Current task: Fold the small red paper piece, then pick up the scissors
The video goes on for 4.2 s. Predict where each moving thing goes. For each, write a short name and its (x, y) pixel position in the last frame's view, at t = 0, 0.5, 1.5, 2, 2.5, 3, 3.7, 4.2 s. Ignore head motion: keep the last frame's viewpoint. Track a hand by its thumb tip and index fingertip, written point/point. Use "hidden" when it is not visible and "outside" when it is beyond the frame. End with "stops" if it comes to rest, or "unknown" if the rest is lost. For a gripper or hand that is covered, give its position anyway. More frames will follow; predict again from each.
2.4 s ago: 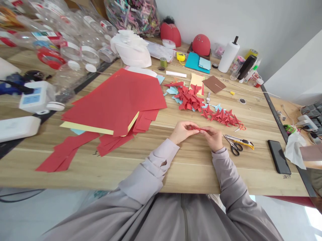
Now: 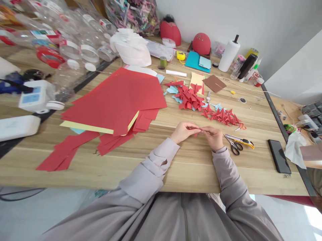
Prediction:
small red folded paper star: (201, 130) (200, 129) (199, 130) (197, 131) (198, 130) (196, 134) stops

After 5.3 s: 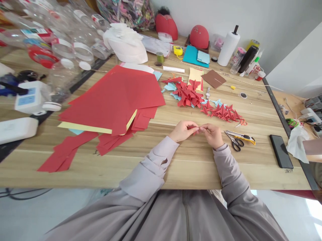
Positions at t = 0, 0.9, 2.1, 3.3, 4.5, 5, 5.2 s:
small red folded paper star: (197, 131) (198, 128) (198, 127) (201, 127) (200, 128) (200, 125) (200, 125)
left hand: (200, 128)/(199, 132) (201, 129)/(199, 133) (197, 128)/(197, 130) (200, 127)/(200, 130) (199, 127)/(199, 129) (199, 127)/(200, 121) (200, 127)/(201, 126)

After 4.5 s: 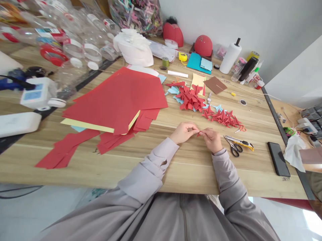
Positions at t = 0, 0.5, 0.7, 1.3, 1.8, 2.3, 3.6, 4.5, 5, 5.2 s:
small red folded paper star: (200, 132) (201, 129) (201, 129) (201, 126) (202, 125) (202, 127) (199, 128) stops
left hand: (200, 131)/(199, 133) (200, 130)/(201, 125) (200, 130)/(202, 129) (201, 132)/(201, 120) (197, 124)/(200, 122) (198, 127)/(200, 124) (198, 126)/(198, 118) (198, 126)/(199, 125) (198, 129)/(197, 126) (198, 129)/(199, 119)
right hand: (200, 133)/(197, 136) (203, 130)/(199, 129) (202, 131)/(199, 130) (204, 129)/(202, 129) (206, 128)/(204, 127) (205, 129)/(203, 128) (204, 128)/(201, 128) (201, 130)/(201, 129) stops

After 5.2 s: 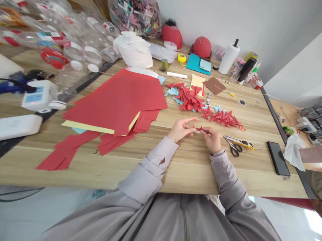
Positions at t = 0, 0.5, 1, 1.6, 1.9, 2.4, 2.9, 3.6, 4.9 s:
left hand: (198, 129)/(198, 120) (199, 126)/(201, 120) (203, 132)/(198, 115) (201, 133)/(199, 123) (201, 132)/(199, 124) (200, 132)/(199, 127) (200, 132)/(199, 128) (201, 134)/(200, 128) (202, 132)/(199, 124)

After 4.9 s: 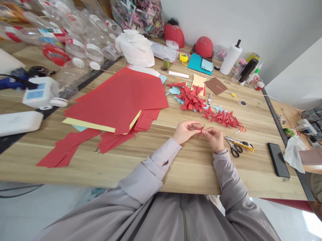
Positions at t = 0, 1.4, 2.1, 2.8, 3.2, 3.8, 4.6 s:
small red folded paper star: (201, 130) (201, 129) (196, 123) (196, 124) (199, 125) (197, 124) (196, 124)
left hand: (203, 132)/(200, 124) (203, 134)/(203, 126) (199, 127)/(197, 121) (200, 129)/(199, 123) (200, 126)/(199, 124) (198, 125)/(197, 125) (196, 123)/(196, 122)
right hand: (202, 131)/(203, 133) (203, 130)/(204, 132) (199, 133)/(197, 136) (200, 131)/(199, 134) (199, 131)/(201, 133) (199, 133)/(198, 133) (232, 148)/(231, 147)

